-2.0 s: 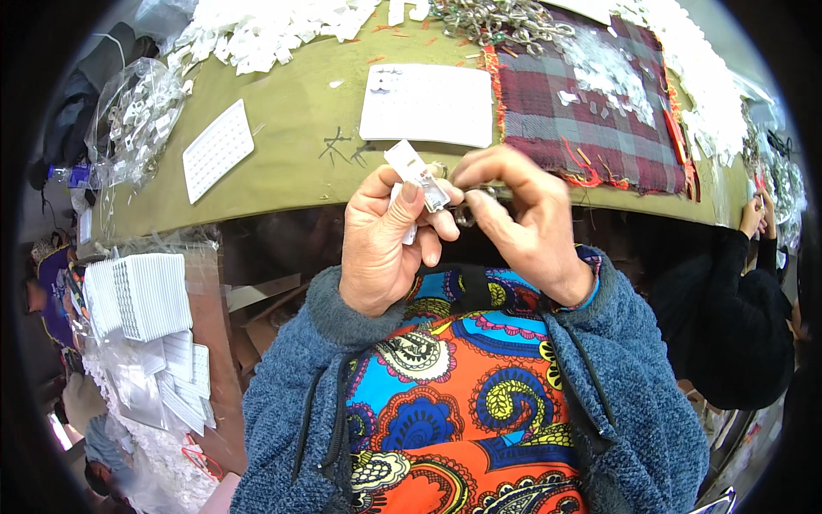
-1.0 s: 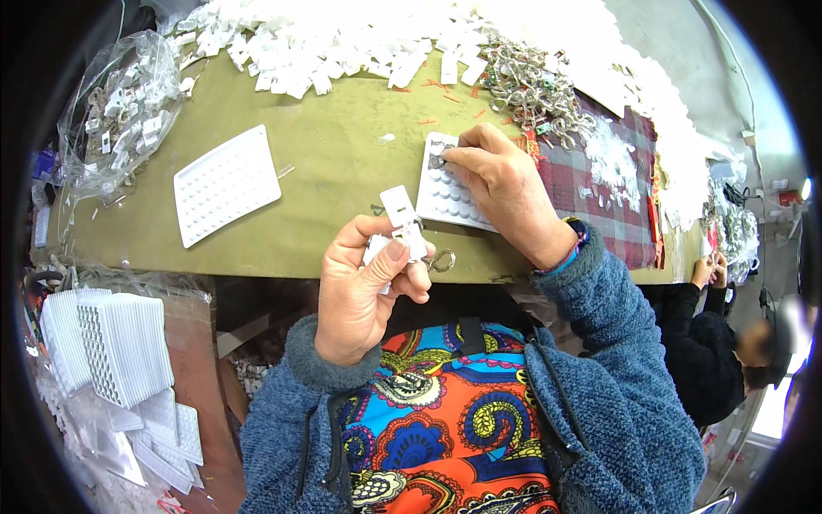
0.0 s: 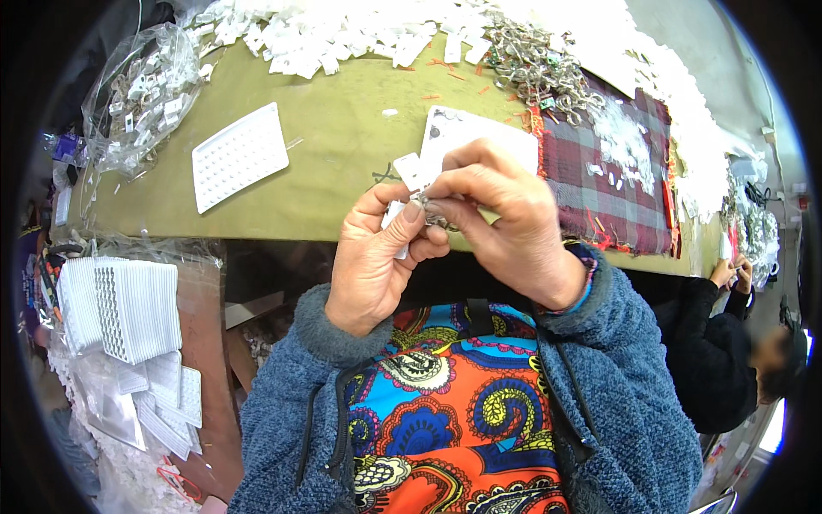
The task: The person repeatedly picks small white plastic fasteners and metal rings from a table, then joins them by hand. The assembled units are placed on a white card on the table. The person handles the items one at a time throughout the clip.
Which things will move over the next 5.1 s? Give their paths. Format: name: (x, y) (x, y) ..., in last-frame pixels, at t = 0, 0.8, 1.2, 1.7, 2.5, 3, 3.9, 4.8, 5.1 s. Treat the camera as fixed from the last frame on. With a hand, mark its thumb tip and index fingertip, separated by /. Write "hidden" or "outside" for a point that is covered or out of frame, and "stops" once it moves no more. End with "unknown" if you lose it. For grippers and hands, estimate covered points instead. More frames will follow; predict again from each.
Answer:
white plastic fasteners with metal ring: (407, 203) (394, 207) (388, 200) (413, 211) (477, 243) (488, 254) (619, 401) (527, 252) (506, 246)
left hand: (403, 204)/(412, 188) (403, 210)/(411, 196) (399, 204)/(407, 191) (413, 214)/(424, 196) (482, 253)/(485, 246) (468, 235)/(488, 242) (612, 416)/(649, 413) (522, 240)/(533, 230) (489, 234)/(509, 225)
right hand: (445, 206)/(441, 192) (480, 118)/(473, 97) (470, 123)/(469, 117) (444, 210)/(447, 196) (516, 225)/(496, 226) (494, 276)/(500, 245) (613, 201)/(615, 198) (598, 196)/(597, 195) (537, 238)/(539, 233)

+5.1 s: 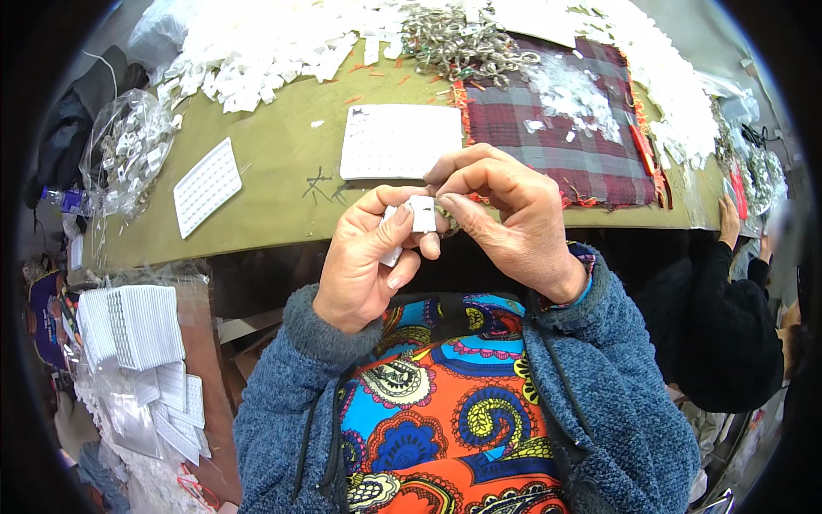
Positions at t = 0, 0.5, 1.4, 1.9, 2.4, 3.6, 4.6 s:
white plastic fasteners with metal ring: (417, 217) (427, 216) (340, 224) (291, 175) (291, 190) (318, 209) (341, 209)
white plastic fastener: (371, 50) (371, 50) (371, 50) (337, 110) (306, 164) (329, 177) (353, 165)
metal key ring with clasp: hidden hidden hidden hidden hidden outside (428, 196)
left hand: (396, 208)/(421, 197) (413, 207)/(431, 197) (337, 183)/(354, 187) (324, 158)/(311, 139) (321, 178)/(317, 165) (329, 185)/(335, 174) (349, 179)/(357, 160)
right hand: (449, 202)/(449, 196) (453, 209)/(453, 205) (398, 62)/(391, 60) (349, 107)/(349, 102) (390, 60)/(398, 47) outside (373, 159)/(376, 167)

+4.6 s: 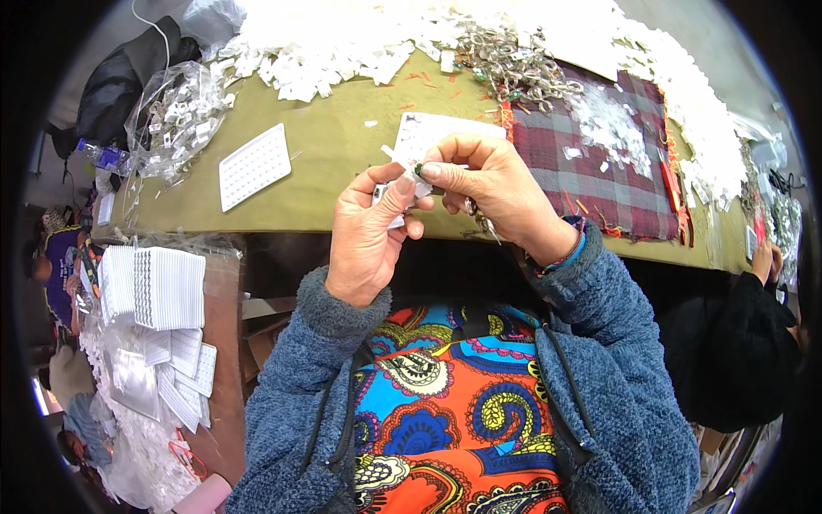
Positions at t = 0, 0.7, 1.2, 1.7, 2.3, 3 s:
white plastic fasteners with metal ring: (388, 206) (303, 179) (262, 188) (270, 183) (275, 184) (317, 190)
white plastic fastener: (405, 167) (297, 138) (272, 159) (276, 155) (281, 156) (329, 147)
metal key ring with clasp: (470, 206) (348, 138) (305, 147) (308, 153) (321, 172) hidden
left hand: (400, 179)/(408, 163) (296, 148)/(307, 136) (286, 161)/(281, 159) (283, 155)/(284, 159) (278, 159)/(287, 153) (333, 160)/(346, 153)
right hand: (425, 165)/(426, 172) (320, 150)/(324, 136) (311, 159)/(285, 122) (315, 153)/(317, 148) (306, 163)/(317, 162) (346, 161)/(347, 151)

